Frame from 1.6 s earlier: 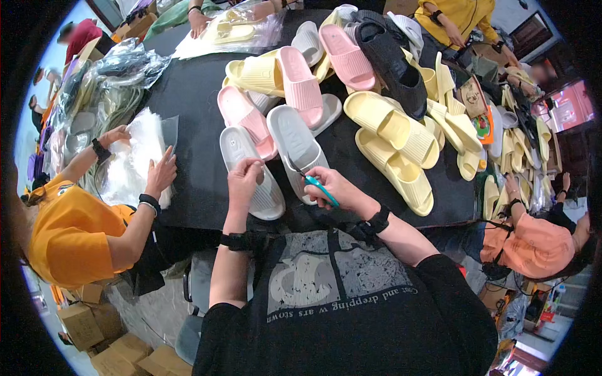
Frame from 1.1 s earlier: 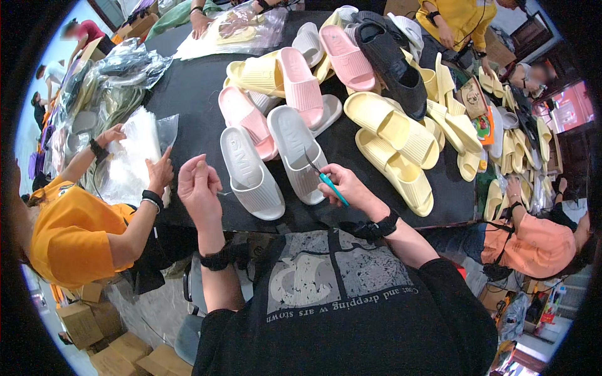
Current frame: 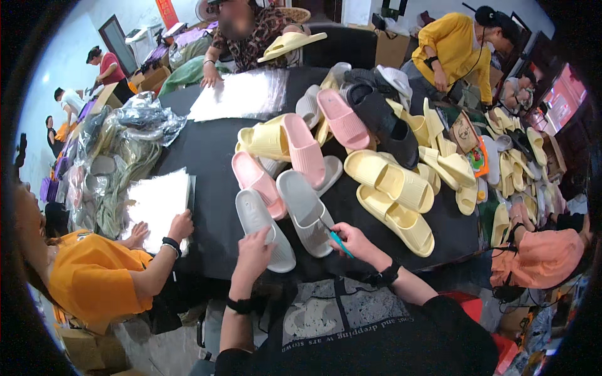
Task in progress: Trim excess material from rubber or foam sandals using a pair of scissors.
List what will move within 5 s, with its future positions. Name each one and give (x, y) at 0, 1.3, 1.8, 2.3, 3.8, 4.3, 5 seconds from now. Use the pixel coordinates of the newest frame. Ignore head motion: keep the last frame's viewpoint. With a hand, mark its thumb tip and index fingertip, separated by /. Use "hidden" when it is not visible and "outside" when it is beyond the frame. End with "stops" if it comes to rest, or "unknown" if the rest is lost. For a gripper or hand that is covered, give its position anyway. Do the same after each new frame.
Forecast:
teal-handled scissors: (336, 239) (331, 238) (329, 238) (330, 230) (382, 213) (351, 224) (337, 231)
grey ribbed sandal: (264, 230) (282, 220) (292, 233) (289, 255) (275, 232) (272, 238) (274, 239)
grey ribbed sandal: (306, 211) (236, 200) (255, 207) (278, 215) (337, 231) (322, 240) (316, 247)
left hand: (274, 244)/(268, 227) (247, 220)/(245, 208) (267, 230)/(266, 218) (286, 243)/(286, 237) (283, 255)/(289, 247) (266, 249)/(251, 228) (263, 247)/(250, 226)
right hand: (330, 242)/(331, 232) (328, 250)/(328, 225) (327, 242)/(329, 227) (325, 237)/(329, 218) (375, 220)/(374, 202) (346, 231)/(347, 214) (335, 239)/(335, 224)

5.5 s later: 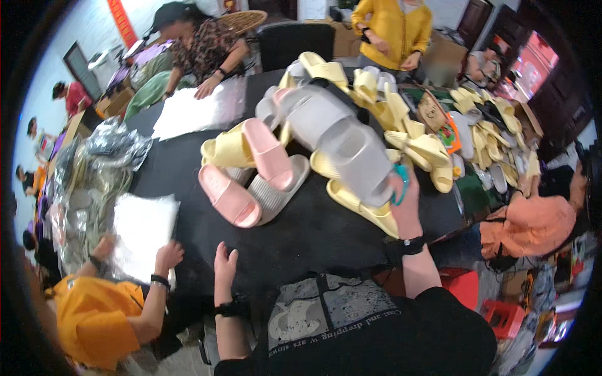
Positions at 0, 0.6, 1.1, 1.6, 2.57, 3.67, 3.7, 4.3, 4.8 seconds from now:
teal-handled scissors: (401, 179) (338, 215) (311, 250) (317, 245) (305, 239) stops
grey ribbed sandal: (315, 118) (397, 133) stops
grey ribbed sandal: (356, 160) (381, 146) stops
left hand: (234, 251)/(223, 241) (248, 256)/(237, 242) (240, 251)/(234, 242) (219, 250)/(212, 238) (202, 300)/(186, 303) (176, 304)/(169, 302) (177, 303)/(170, 301) (178, 290)/(167, 294) (218, 288)/(189, 291)
right hand: (396, 172)/(394, 163) (335, 217)/(337, 204) (312, 253)/(308, 241) (321, 251)/(314, 239) (305, 247)/(299, 233) stops

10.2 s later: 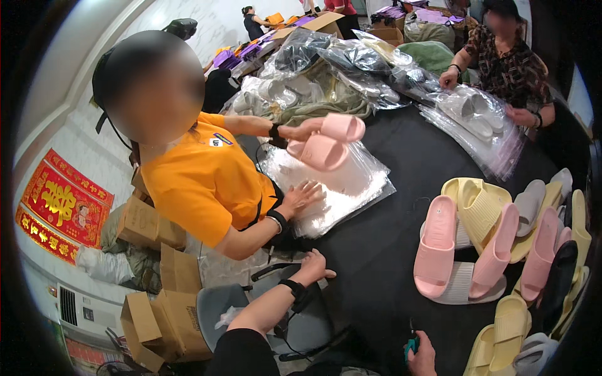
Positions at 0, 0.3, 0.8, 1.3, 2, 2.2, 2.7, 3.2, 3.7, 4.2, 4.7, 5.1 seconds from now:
teal-handled scissors: (411, 343) (406, 336) (434, 355) (431, 360) (443, 342) (439, 344) (414, 347) (408, 341) (395, 335) (397, 336) (414, 345) (412, 345)
pink ribbed sandal: (435, 246) (435, 246) (435, 246) (434, 247) (407, 291) (380, 293) (367, 295) (367, 294) (364, 297) (365, 299) (367, 289) (365, 288)
pink ribbed sandal: (495, 251) (495, 251) (495, 251) (495, 251) (445, 315) (424, 294) (400, 270) stops
left hand: (333, 276)/(311, 250) (334, 272)/(323, 266) (346, 274)/(341, 251) (447, 247)/(447, 228) (393, 275)/(401, 261) (379, 285)/(385, 275) (375, 289)/(377, 275) (376, 292)/(378, 288) (371, 293)/(375, 287) (372, 293)/(376, 281) (366, 257)/(365, 245) (352, 243)/(353, 242)
right hand: (409, 344)/(418, 330) (404, 342)/(416, 324) (423, 360)/(445, 348) (421, 362)/(441, 352) (432, 344)/(447, 333) (428, 345)/(444, 333) (403, 350)/(418, 336) (398, 349)/(412, 334) (388, 342)/(400, 327) (393, 342)/(399, 329) (406, 350)/(417, 338) (404, 349)/(415, 338)

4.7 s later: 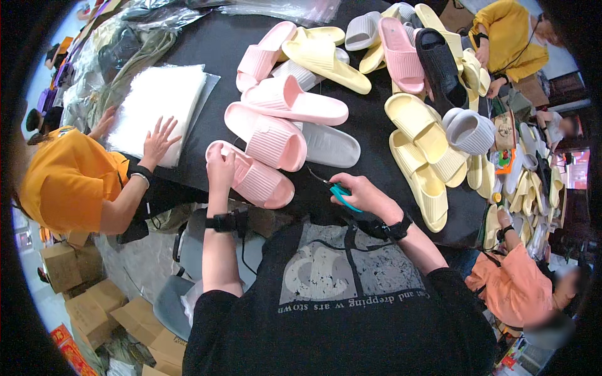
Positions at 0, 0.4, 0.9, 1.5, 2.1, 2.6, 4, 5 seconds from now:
teal-handled scissors: (336, 190) (334, 191) (332, 192) (337, 192) (347, 191) (339, 188) (376, 154) (388, 164)
pink ribbed sandal: (251, 176) (248, 176) (248, 176) (250, 174) (287, 175) (300, 167) (296, 189) (294, 177)
pink ribbed sandal: (266, 136) (266, 136) (266, 136) (266, 136) (253, 140) (257, 144) (318, 143) (348, 168)
left hand: (230, 152)/(222, 144) (209, 149)/(209, 149) (173, 217)/(174, 215) (244, 166)/(233, 151) (264, 170)/(263, 149) (272, 171)/(268, 149) (290, 184)/(296, 164) (280, 192)/(261, 165)
right hand: (333, 199)/(332, 183) (330, 199)/(331, 183) (330, 201)/(329, 184) (334, 202)/(334, 185) (341, 199)/(346, 173) (337, 194)/(342, 174) (365, 158)/(377, 141) (382, 168)/(387, 152)

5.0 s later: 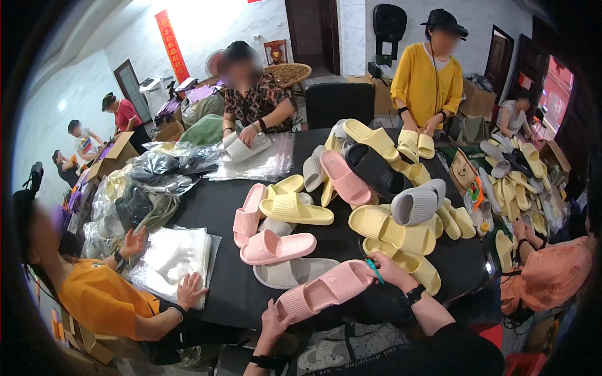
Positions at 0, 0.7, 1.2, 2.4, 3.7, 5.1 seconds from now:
pink ribbed sandal: (300, 303) (300, 304) (290, 298) (271, 305) (263, 303) (263, 300)
pink ribbed sandal: (340, 283) (338, 285) (337, 280) (334, 289) (323, 292) (323, 294)
left hand: (293, 317)/(273, 300) (282, 313)/(271, 299) (263, 299)/(261, 293) (246, 300)/(250, 295) (229, 294)/(235, 289) (233, 289)/(239, 284)
right hand: (367, 272)/(368, 258) (360, 277)/(361, 265) (363, 273)/(366, 256) (368, 273)/(370, 256) (356, 285)/(356, 269) (360, 282)/(364, 267)

